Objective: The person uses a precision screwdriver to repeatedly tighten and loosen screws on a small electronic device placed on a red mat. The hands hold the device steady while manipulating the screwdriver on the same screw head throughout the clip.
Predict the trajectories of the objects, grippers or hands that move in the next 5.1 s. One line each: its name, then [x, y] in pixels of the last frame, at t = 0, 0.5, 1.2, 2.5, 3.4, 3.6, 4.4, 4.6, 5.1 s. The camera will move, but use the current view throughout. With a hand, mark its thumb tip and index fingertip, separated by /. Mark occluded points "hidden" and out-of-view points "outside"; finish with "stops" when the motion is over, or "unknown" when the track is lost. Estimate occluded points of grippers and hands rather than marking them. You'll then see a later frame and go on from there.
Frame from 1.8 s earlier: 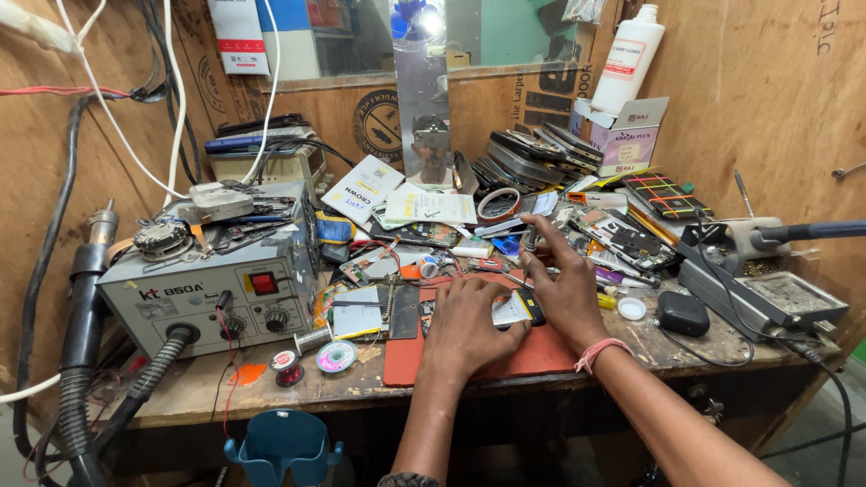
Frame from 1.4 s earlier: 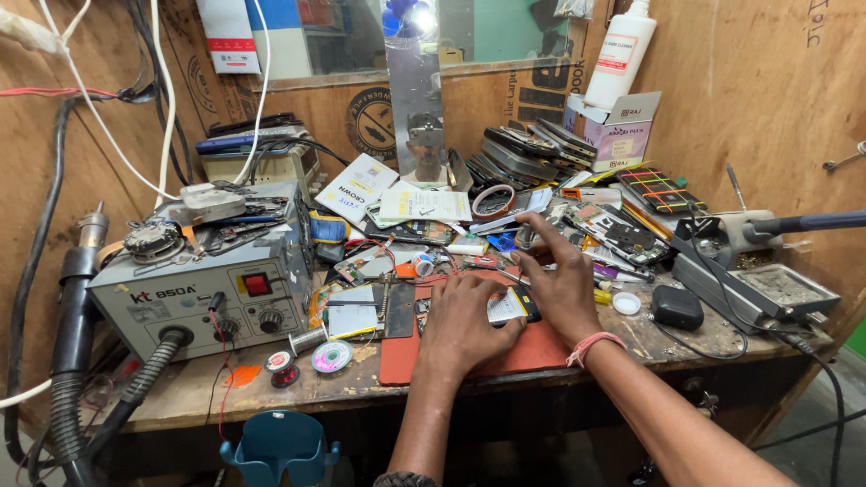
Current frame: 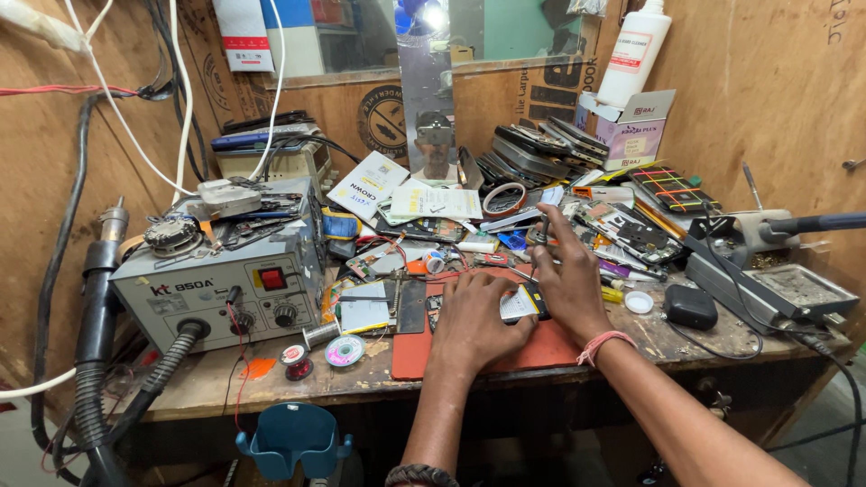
precision screwdriver: [540, 239] [535, 241] [531, 240] [538, 239] [550, 237] [559, 232] [521, 261] [516, 271] [495, 276]
opened smartphone with exposed battery: [509, 304] [508, 305] [507, 304] [493, 306] [491, 305] [492, 301] [437, 241] [441, 243] [422, 243]
left hand: [530, 320]/[509, 289] [530, 322]/[509, 286] [523, 319]/[511, 290] [469, 305]/[446, 269] [493, 332]/[471, 274] [490, 335]/[476, 283] [447, 244]/[432, 233] [449, 252]/[434, 234] [419, 241]/[431, 249]
right hand: [537, 246]/[538, 203] [527, 251]/[535, 211] [527, 250]/[527, 206] [528, 252]/[533, 207] [537, 249]/[557, 202] [547, 243]/[575, 196] [520, 253]/[540, 242] [513, 262]/[533, 255] [508, 277]/[502, 267]

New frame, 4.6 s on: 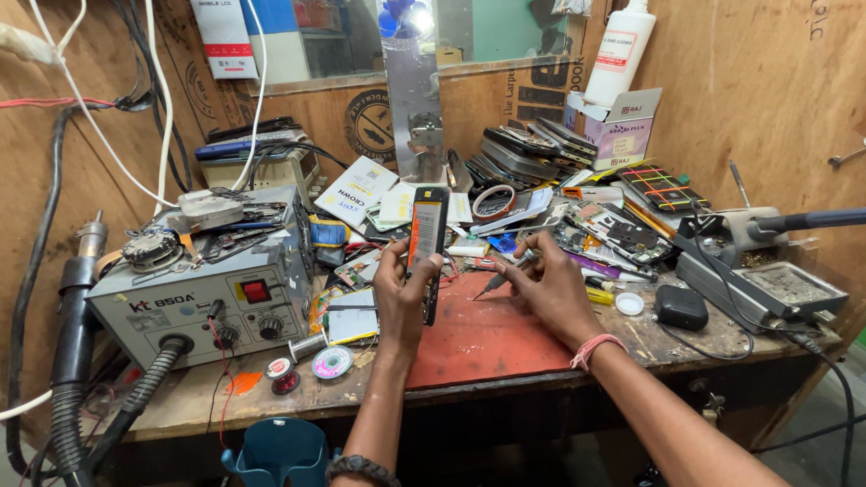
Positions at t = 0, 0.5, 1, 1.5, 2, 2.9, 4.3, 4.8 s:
precision screwdriver: [503, 276] [483, 282] [465, 293] [469, 292] [518, 252] [544, 243] [539, 245] [529, 249]
opened smartphone with exposed battery: [426, 250] [406, 252] [413, 255] [420, 256] [452, 268] [485, 303] stops
left hand: [433, 259]/[419, 242] [403, 250]/[417, 256] [411, 255]/[425, 244] [420, 260]/[431, 250] [474, 277]/[453, 259] [501, 333]/[470, 280] [500, 329]/[475, 276] [501, 327]/[477, 278]
right hand: [500, 267]/[520, 259] [496, 282]/[490, 272] [475, 299]/[471, 283] [479, 295]/[478, 284] [528, 253]/[517, 255] [547, 243]/[546, 240] [536, 244]/[532, 246] [532, 251]/[555, 225]

